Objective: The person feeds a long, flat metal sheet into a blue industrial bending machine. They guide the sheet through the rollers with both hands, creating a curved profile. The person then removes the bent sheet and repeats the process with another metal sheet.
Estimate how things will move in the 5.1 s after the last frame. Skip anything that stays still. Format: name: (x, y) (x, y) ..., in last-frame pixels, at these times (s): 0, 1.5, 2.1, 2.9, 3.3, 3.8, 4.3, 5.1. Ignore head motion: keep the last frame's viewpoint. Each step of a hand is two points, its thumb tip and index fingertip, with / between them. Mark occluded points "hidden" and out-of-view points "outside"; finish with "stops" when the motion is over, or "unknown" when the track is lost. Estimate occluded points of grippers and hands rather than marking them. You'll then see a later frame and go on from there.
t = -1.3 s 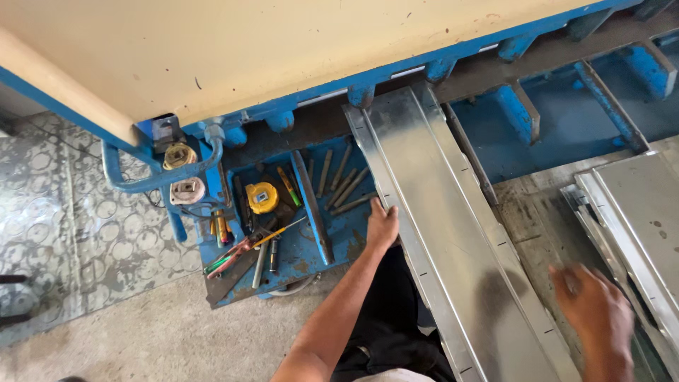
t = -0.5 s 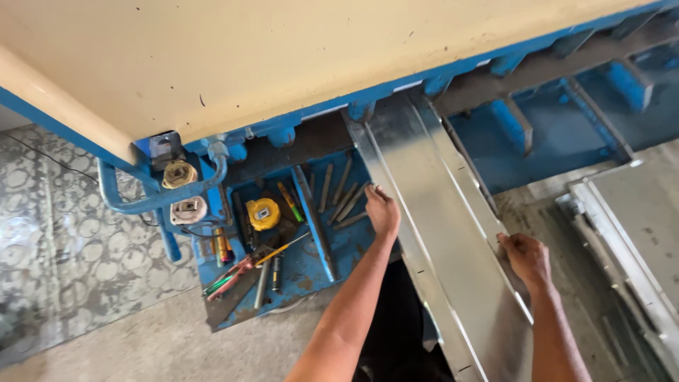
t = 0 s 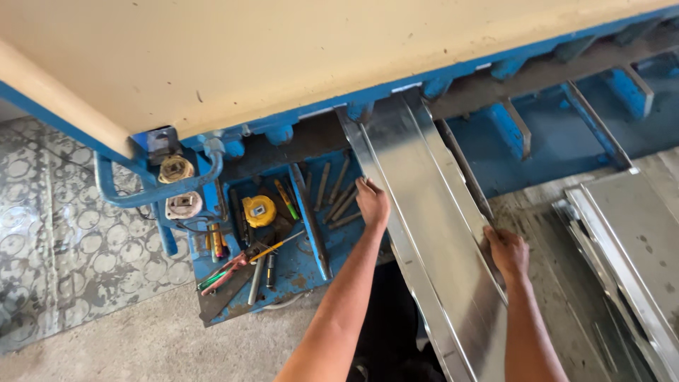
left hand: (370, 179)/(368, 179) (360, 152)/(356, 150) (357, 139)/(359, 146) stops

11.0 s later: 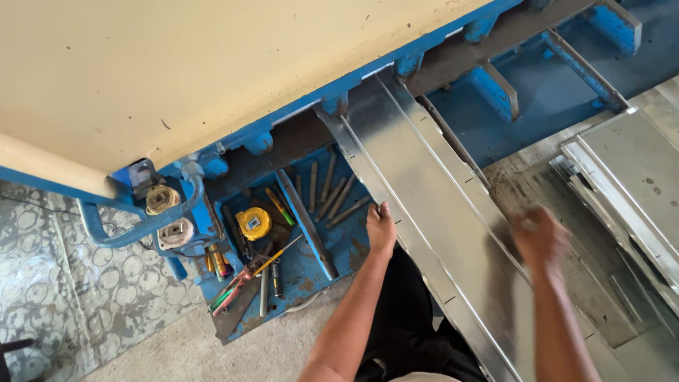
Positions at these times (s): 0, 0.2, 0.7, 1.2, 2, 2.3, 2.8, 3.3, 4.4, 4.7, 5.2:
long ribbed metal sheet: (446, 228) (452, 228) (447, 237) (440, 223) (453, 243) (460, 250) (451, 230) (433, 234) (483, 242) (481, 236) (471, 238)
left hand: (384, 203)/(382, 209) (382, 202)/(383, 213) (380, 219)/(384, 221) (377, 215)/(379, 216) (368, 198)/(367, 200) (377, 207)/(360, 203) (328, 352)/(323, 356) (335, 337)/(328, 342) (413, 229)/(409, 228) (419, 227)/(411, 230) (382, 210)/(379, 183)
right hand: (518, 217)/(530, 214) (579, 290)/(597, 292) (553, 298)/(568, 301) (546, 288)/(562, 292) (568, 309)/(584, 302) (580, 329)/(604, 320) (578, 336)/(601, 340) (572, 339)/(592, 337) (593, 319)/(599, 325) (584, 302)/(588, 307) (566, 282)/(569, 283)

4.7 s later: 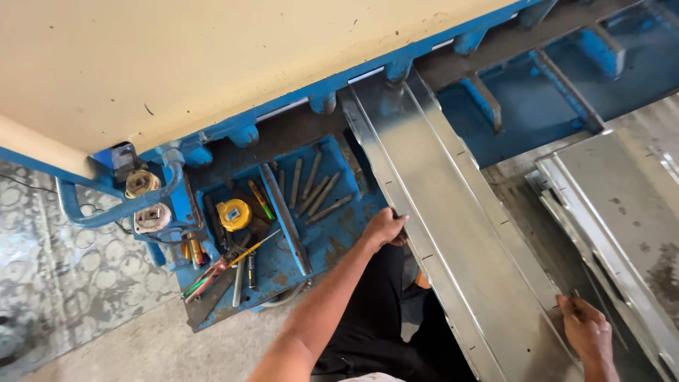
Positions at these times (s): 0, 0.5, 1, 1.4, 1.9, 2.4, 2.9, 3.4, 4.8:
long ribbed metal sheet: (467, 228) (456, 229) (448, 222) (445, 221) (423, 218) (424, 241) (436, 264) (423, 228) (420, 213)
left hand: (407, 216)/(400, 220) (371, 197)/(370, 170) (365, 176)/(375, 153) (358, 176)/(365, 155) (320, 321)/(316, 319) (318, 340)/(317, 345) (347, 249)/(342, 237) (343, 161)/(341, 164) (326, 130)/(335, 147)
right hand: (560, 295)/(564, 301) (545, 276)/(548, 278) (531, 255)/(534, 259) (525, 262)/(528, 266) (518, 257)/(521, 260) (516, 282)/(519, 289) (505, 295)/(511, 294) (449, 202)/(468, 182) (437, 158)/(446, 162)

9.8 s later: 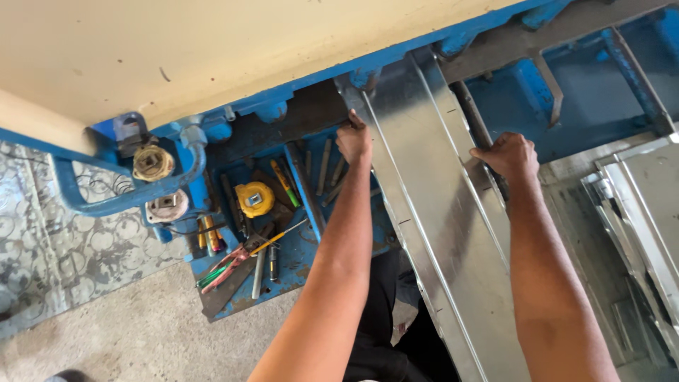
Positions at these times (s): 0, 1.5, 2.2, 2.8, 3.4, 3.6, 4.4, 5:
long ribbed metal sheet: (446, 210) (441, 214) (455, 221) (443, 220) (446, 218) (445, 218) (443, 223) (441, 214)
left hand: (354, 109)/(360, 124) (351, 110)/(356, 127) (351, 108)/(356, 124) (391, 220)/(379, 212) (375, 161)/(374, 165) (375, 160)/(374, 164) (363, 141)/(359, 144) (363, 127)/(353, 127)
right hand: (474, 154)/(495, 153) (474, 156)/(493, 158) (539, 293)/(549, 302) (532, 283)/(533, 281) (507, 222)/(510, 220) (497, 214)/(506, 209) (479, 188)/(479, 162) (474, 182)/(472, 156)

